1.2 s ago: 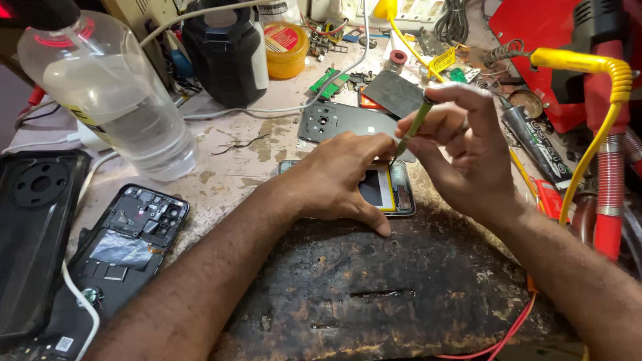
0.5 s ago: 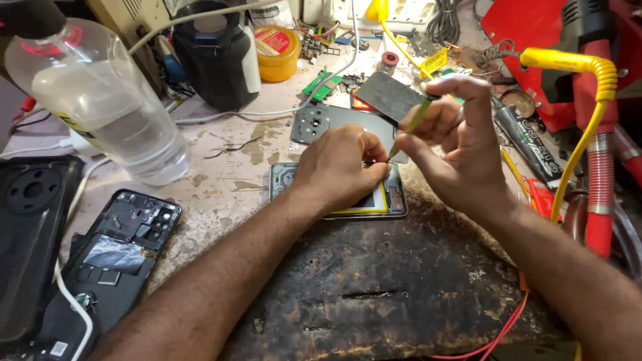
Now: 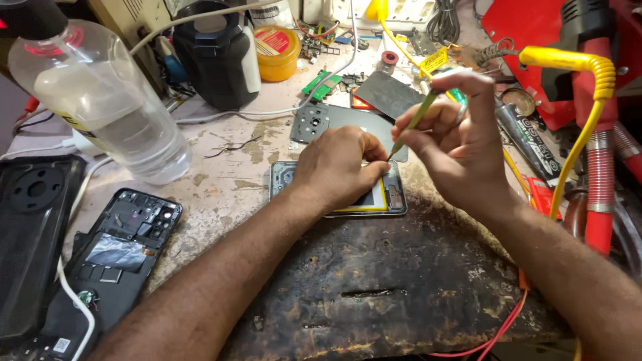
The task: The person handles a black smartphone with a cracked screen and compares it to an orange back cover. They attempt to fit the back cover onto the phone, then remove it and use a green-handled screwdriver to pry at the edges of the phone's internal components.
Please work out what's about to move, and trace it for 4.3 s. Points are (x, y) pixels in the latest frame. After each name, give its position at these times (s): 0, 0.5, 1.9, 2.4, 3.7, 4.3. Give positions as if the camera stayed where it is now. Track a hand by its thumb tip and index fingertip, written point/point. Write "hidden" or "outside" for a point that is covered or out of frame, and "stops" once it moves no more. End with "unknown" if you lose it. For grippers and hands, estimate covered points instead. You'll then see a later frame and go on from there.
green-handled screwdriver: (413, 122) (423, 154) (433, 149) (425, 156) (439, 145) (438, 147)
left hand: (387, 168)/(383, 163) (382, 159)/(372, 156) (385, 187)/(382, 183) (390, 187)/(383, 184) (398, 170)/(397, 169) (387, 141)/(380, 140)
right hand: (406, 133)/(438, 86) (408, 166)/(407, 161) (409, 155)/(423, 159) (409, 162)/(408, 151) (423, 149)/(421, 142) (419, 153)/(419, 145)

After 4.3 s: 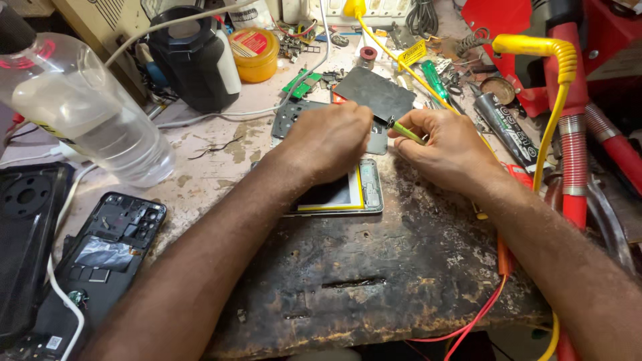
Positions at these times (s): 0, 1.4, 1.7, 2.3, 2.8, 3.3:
left hand: (362, 132)/(357, 133) (365, 178)/(364, 177) (345, 138)/(345, 135) (366, 176)/(370, 176) (368, 185)/(368, 183) (347, 138)/(346, 137)
right hand: (393, 143)/(395, 135) (392, 144)/(396, 130) (392, 146)/(396, 133) (391, 145)/(396, 135) (391, 148)/(396, 134) (375, 168)/(373, 137)

